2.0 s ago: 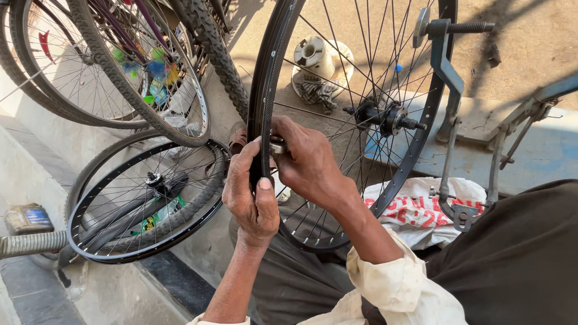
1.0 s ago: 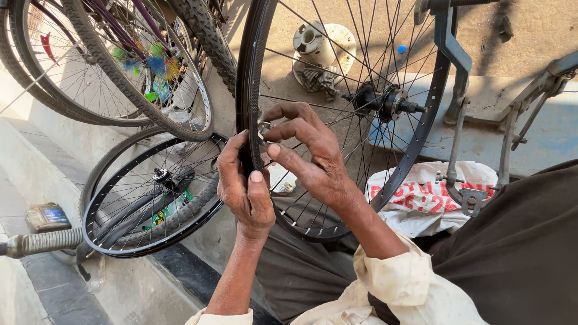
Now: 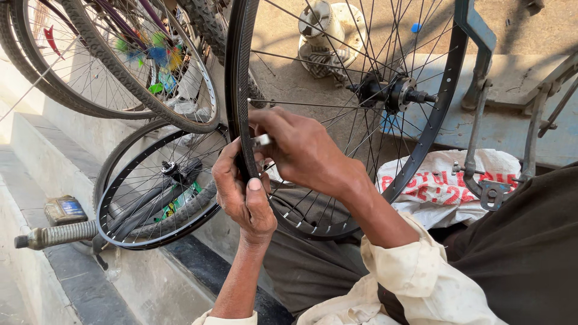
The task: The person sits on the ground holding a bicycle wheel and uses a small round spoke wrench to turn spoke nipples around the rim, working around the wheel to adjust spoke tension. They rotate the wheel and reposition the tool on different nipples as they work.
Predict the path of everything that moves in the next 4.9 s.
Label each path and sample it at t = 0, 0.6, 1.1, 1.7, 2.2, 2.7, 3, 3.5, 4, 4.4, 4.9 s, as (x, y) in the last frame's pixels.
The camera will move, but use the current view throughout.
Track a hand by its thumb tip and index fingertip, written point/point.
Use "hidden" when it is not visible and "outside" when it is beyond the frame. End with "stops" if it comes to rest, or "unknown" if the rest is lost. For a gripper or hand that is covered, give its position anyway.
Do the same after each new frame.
black spoked bicycle wheel: (370, 92) (366, 94) (361, 95) (364, 86) (364, 82) (356, 86) (342, 89) (338, 97) (344, 97) (345, 103) (339, 98)
round metal spoke wrench: (262, 141) (257, 146) (258, 147) (269, 132) (279, 117) (270, 121) (273, 122) (260, 129) (250, 140) (257, 103) (262, 108)
left hand: (252, 179)/(237, 141) (249, 188)/(233, 152) (252, 190)/(235, 157) (259, 174)/(243, 136) (271, 161)/(250, 119) (265, 162)/(242, 121) (261, 165)/(241, 129) (254, 174)/(230, 138) (250, 180)/(231, 145) (252, 141)/(229, 101) (247, 164)/(218, 141)
right hand: (260, 154)/(251, 119) (264, 155)/(248, 125) (260, 148)/(250, 132) (270, 150)/(264, 107) (270, 144)/(271, 98) (259, 145)/(269, 120) (267, 145)/(262, 96) (259, 154)/(252, 106) (253, 160)/(256, 141) (256, 125)/(263, 111) (264, 133)/(271, 115)

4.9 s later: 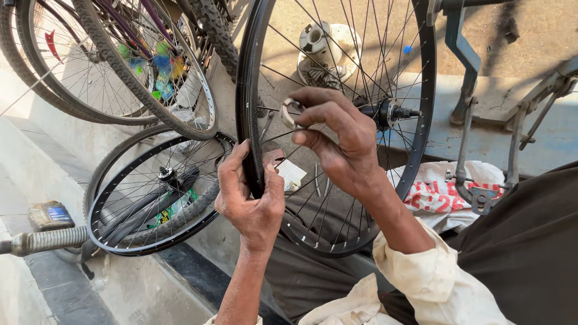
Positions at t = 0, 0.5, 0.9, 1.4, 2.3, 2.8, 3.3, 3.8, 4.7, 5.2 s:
black spoked bicycle wheel: (359, 108) (361, 109) (361, 108) (363, 109) (357, 110) (354, 110) (349, 104) (344, 88) (345, 109) (339, 112)
round metal spoke wrench: (292, 114) (275, 134) (265, 136) (265, 140) (262, 165) (263, 161) (266, 143) (297, 101) (304, 89) (300, 84)
left hand: (271, 166)/(246, 144) (260, 169)/(238, 143) (257, 168)/(238, 140) (259, 172)/(238, 144) (257, 192)/(236, 166) (255, 194)/(237, 174) (263, 178)/(242, 150) (288, 137)/(264, 97) (293, 136)/(262, 62) (294, 141)/(267, 63)
right hand: (292, 137)/(300, 120) (281, 158)/(280, 145) (272, 142)/(264, 128) (268, 135)/(259, 126) (264, 179)/(257, 139) (258, 185)/(252, 141) (264, 167)/(265, 144) (301, 117)/(291, 76) (293, 92)/(284, 70) (294, 104)/(303, 65)

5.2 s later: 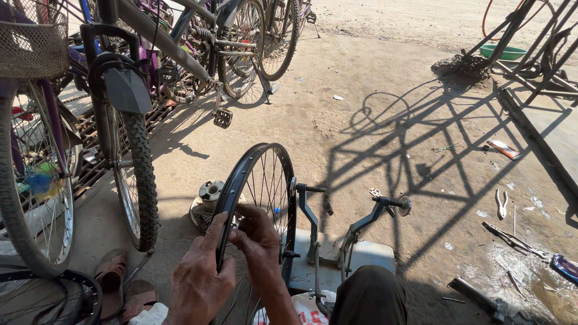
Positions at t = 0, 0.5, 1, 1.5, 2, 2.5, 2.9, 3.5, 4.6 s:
black spoked bicycle wheel: (258, 242) (254, 241) (251, 242) (251, 241) (250, 240) (251, 240) (251, 240) (260, 234) (269, 235)
left hand: (223, 262)/(217, 206) (229, 252)/(218, 202) (227, 251)/(221, 203) (228, 252)/(220, 205) (228, 253)/(222, 206) (227, 256)/(219, 207) (228, 256)/(220, 208) (236, 246)/(228, 195) (232, 259)/(225, 206)
right hand: (230, 234)/(239, 211) (243, 221)/(241, 214) (233, 227)/(235, 204) (226, 219)/(225, 210) (241, 223)/(241, 216) (235, 230)/(238, 205) (234, 229)/(236, 209) (249, 213)/(234, 201) (234, 226)/(239, 210)

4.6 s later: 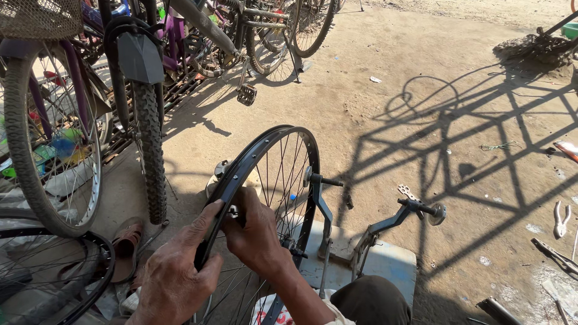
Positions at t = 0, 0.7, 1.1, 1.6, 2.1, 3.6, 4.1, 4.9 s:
black spoked bicycle wheel: (260, 233) (256, 243) (261, 243) (258, 245) (259, 245) (262, 244) (262, 243) (257, 239)
round metal spoke wrench: (233, 212) (222, 227) (207, 235) (207, 242) (200, 242) (207, 244) (214, 230) (200, 243)
left hand: (215, 255)/(212, 196) (198, 277)/(198, 223) (179, 288)/(182, 230) (162, 297)/(159, 240) (156, 304)/(151, 246) (168, 311)/(166, 248) (178, 316)/(153, 279) (154, 297)/(148, 253)
right hand: (223, 218)/(230, 201) (206, 239)/(220, 222) (201, 254)/(213, 242) (208, 260)/(214, 249) (203, 261)/(207, 247) (200, 255)/(204, 242) (219, 236)/(216, 231) (197, 262)/(204, 250)

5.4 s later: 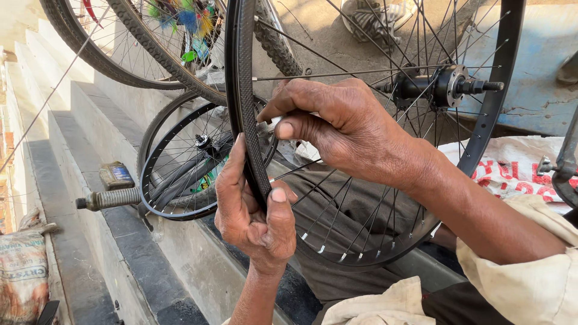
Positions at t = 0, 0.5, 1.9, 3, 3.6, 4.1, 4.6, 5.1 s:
black spoked bicycle wheel: (402, 87) (406, 86) (397, 126) (397, 99) (373, 98) (382, 105) (397, 107) (390, 101)
round metal spoke wrench: (269, 129) (277, 126) hidden (323, 55) (291, 80) (288, 92) (299, 100) (278, 114)
left hand: (274, 189)/(240, 142) (279, 186)/(243, 136) (306, 136)/(283, 106) (312, 128)/(265, 68) (295, 138)/(245, 76) (288, 152)/(242, 92) (292, 159)/(250, 100) (276, 168)/(242, 116)
right hand: (277, 136)/(270, 115) (280, 121)/(265, 108) unknown

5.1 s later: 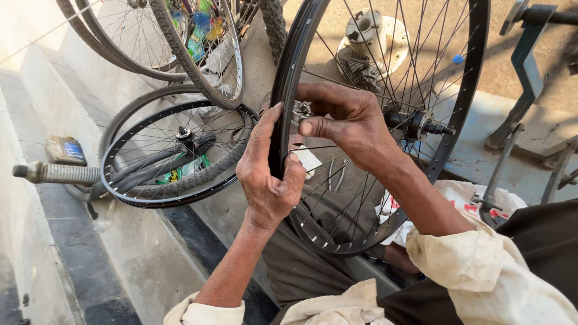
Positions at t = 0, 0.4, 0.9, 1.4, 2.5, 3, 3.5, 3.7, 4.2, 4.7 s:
black spoked bicycle wheel: (390, 120) (393, 120) (393, 122) (391, 122) (396, 121) (408, 123) (409, 128) (404, 133) (396, 125) (397, 121)
round metal spoke wrench: (302, 113) (295, 130) (287, 124) (289, 123) (296, 118) (302, 134) (309, 117) (307, 120) (312, 114) (312, 113)
left hand: (290, 155)/(272, 107) (286, 166)/(270, 119) (281, 165)/(266, 120) (280, 165)/(263, 121) (269, 157)/(268, 116) (279, 169)/(279, 124) (285, 160)/(282, 114) (286, 164)/(280, 117) (294, 160)/(277, 118) (288, 160)/(272, 111)
right hand: (302, 129)/(296, 91) (287, 135)/(284, 106) (285, 146)/(280, 103) (285, 142)/(285, 116) (287, 142)/(299, 122) (294, 146)/(292, 111) (300, 131)/(310, 105) (308, 127)/(314, 109) (319, 115)/(319, 109) (321, 121)/(326, 112)

